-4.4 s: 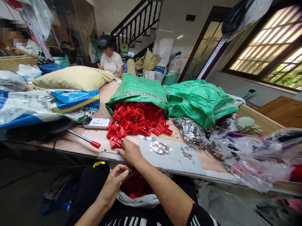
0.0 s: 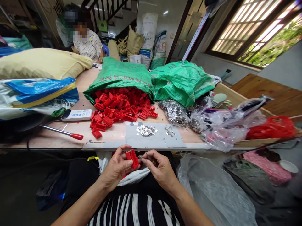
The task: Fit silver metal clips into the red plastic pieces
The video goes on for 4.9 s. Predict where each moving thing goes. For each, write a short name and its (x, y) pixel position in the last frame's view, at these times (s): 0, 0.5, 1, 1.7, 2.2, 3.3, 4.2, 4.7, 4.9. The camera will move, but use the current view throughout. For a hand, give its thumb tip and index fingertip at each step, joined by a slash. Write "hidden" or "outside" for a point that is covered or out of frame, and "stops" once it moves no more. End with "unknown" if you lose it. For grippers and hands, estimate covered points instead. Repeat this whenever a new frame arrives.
red plastic piece: (133, 159) (132, 161) (132, 161) (130, 161) (130, 160) (129, 161) (130, 162) (129, 162) (130, 165)
small yellow-handled awl: (150, 160) (148, 164) (146, 162) (143, 159) stops
left hand: (133, 160)/(130, 147) (136, 165)/(136, 156) (135, 163)/(135, 155) (135, 164)/(135, 156) (133, 163)/(133, 155) (131, 162)/(132, 155) (133, 164)/(133, 156) (132, 164)/(133, 156) (133, 168)/(134, 159)
right hand: (143, 159)/(143, 160) (141, 162)/(139, 164) (139, 161)/(136, 162) (139, 161)/(138, 163) (139, 159)/(140, 159) (139, 159)/(139, 161) (134, 160)/(138, 158) (134, 160)/(139, 159) (134, 165)/(138, 161)

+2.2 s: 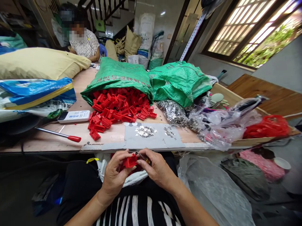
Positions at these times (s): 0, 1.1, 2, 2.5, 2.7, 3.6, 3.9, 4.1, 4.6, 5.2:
red plastic piece: (130, 162) (128, 163) (129, 164) (129, 163) (129, 167) (127, 156) (126, 154) (126, 154) (126, 156) (126, 158)
small yellow-handled awl: (144, 159) (143, 160) (142, 158) (143, 158) (143, 160) (152, 150) (161, 131) stops
left hand: (132, 165)/(132, 156) (130, 164)/(131, 157) (132, 166)/(133, 158) (131, 166)/(132, 158) (132, 169)/(133, 161) (130, 159)/(125, 151) (129, 156)/(123, 149) (129, 156)/(123, 148) (130, 157)/(124, 150) (131, 159)/(124, 152)
right hand: (139, 160)/(139, 161) (138, 160)/(139, 163) (133, 161)/(138, 160) (133, 162)/(138, 161) (134, 167)/(138, 162) (144, 150)/(144, 148) (160, 132)/(158, 132) stops

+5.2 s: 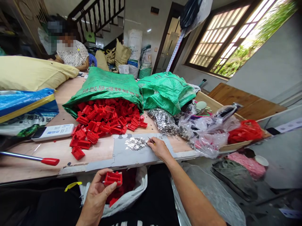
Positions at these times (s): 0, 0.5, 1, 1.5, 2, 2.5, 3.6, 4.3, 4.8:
red plastic piece: (113, 179) (113, 177) (114, 174) (116, 173) (116, 177) (115, 169) (117, 159) (115, 162) (112, 171)
small yellow-handled awl: (152, 142) (153, 143) (145, 152) (131, 163) (131, 167) (132, 160) (127, 163) (128, 160) (123, 171)
flat silver metal clip: hidden hidden (138, 151) (121, 166) hidden hidden hidden hidden hidden
left hand: (118, 181)/(111, 171) (116, 178)/(111, 169) (118, 177)/(112, 164) (119, 176)/(116, 168) (119, 178)/(120, 170) (118, 173)/(116, 161) (119, 164)/(122, 155) (119, 166)/(120, 158) (108, 165)/(111, 166)
right hand: (149, 143)/(148, 144) (151, 145)/(148, 143) (138, 153)/(138, 153) (121, 166)/(125, 167) (120, 169)/(127, 171) (128, 161)/(127, 164) (127, 163)/(125, 164) (128, 161)/(124, 160) (120, 175)/(112, 166)

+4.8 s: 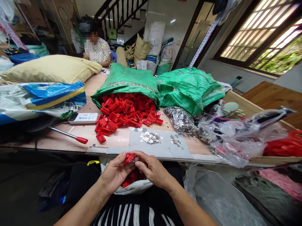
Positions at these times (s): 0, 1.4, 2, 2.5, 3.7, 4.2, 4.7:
red plastic piece: (101, 138) (101, 138) (112, 152) (124, 169) (128, 164) (124, 165) (124, 165)
small yellow-handled awl: (139, 159) hidden (124, 157) hidden hidden hidden hidden
left hand: (126, 152)/(128, 154) (125, 170)/(126, 162) (110, 154)/(117, 154) (123, 163)/(123, 158) (127, 165)/(127, 152) (126, 166)/(123, 151) (127, 168)/(123, 151)
right hand: (136, 163)/(129, 153) (109, 149)/(105, 146) (120, 162)/(113, 159) (147, 143)/(144, 142) (143, 140)/(143, 139) (176, 137)/(174, 137) (182, 143)/(180, 143)

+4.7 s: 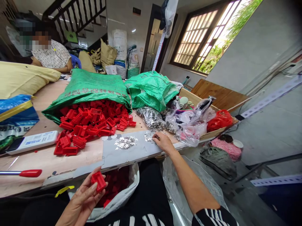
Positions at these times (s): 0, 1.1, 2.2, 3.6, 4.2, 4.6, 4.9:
red plastic piece: (99, 181) (112, 182) (110, 177) (112, 181) (112, 175) stops
left hand: (101, 183)/(97, 165) (115, 169)/(115, 171) (109, 169)/(112, 168) (112, 171)/(113, 174) (112, 177)/(114, 167) (113, 177)/(114, 167) (116, 179)/(118, 169)
right hand: (154, 139)/(153, 139) (117, 164)/(118, 167) (119, 167)/(116, 170) (117, 172)/(120, 170) (117, 169)/(123, 167) (118, 170)/(123, 167) (117, 173)/(123, 169)

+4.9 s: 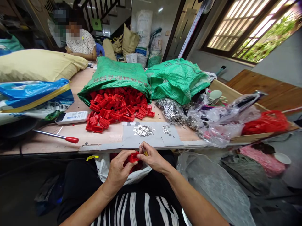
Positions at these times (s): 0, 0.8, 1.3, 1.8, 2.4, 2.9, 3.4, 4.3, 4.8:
red plastic piece: (134, 157) (135, 161) (129, 154) (127, 152) (126, 152) (124, 152) (124, 148) (125, 147) (128, 141)
small yellow-handled awl: (144, 152) (147, 157) hidden hidden hidden hidden (138, 141) (139, 144) (137, 145)
left hand: (135, 160)/(137, 152) (134, 164)/(135, 157) (130, 156)/(131, 150) (127, 155)/(128, 145) (127, 153)/(126, 143) (125, 153)/(124, 143) (124, 150)/(123, 138) (127, 149)/(125, 139) (130, 145)/(132, 136)
right hand: (136, 156)/(142, 154) (142, 163)/(140, 156) (159, 132)/(156, 131) (156, 130)/(154, 129) (147, 132)/(146, 132) (137, 134)/(136, 134) (132, 143)/(134, 139) (135, 145)/(133, 145) (137, 145)/(135, 145)

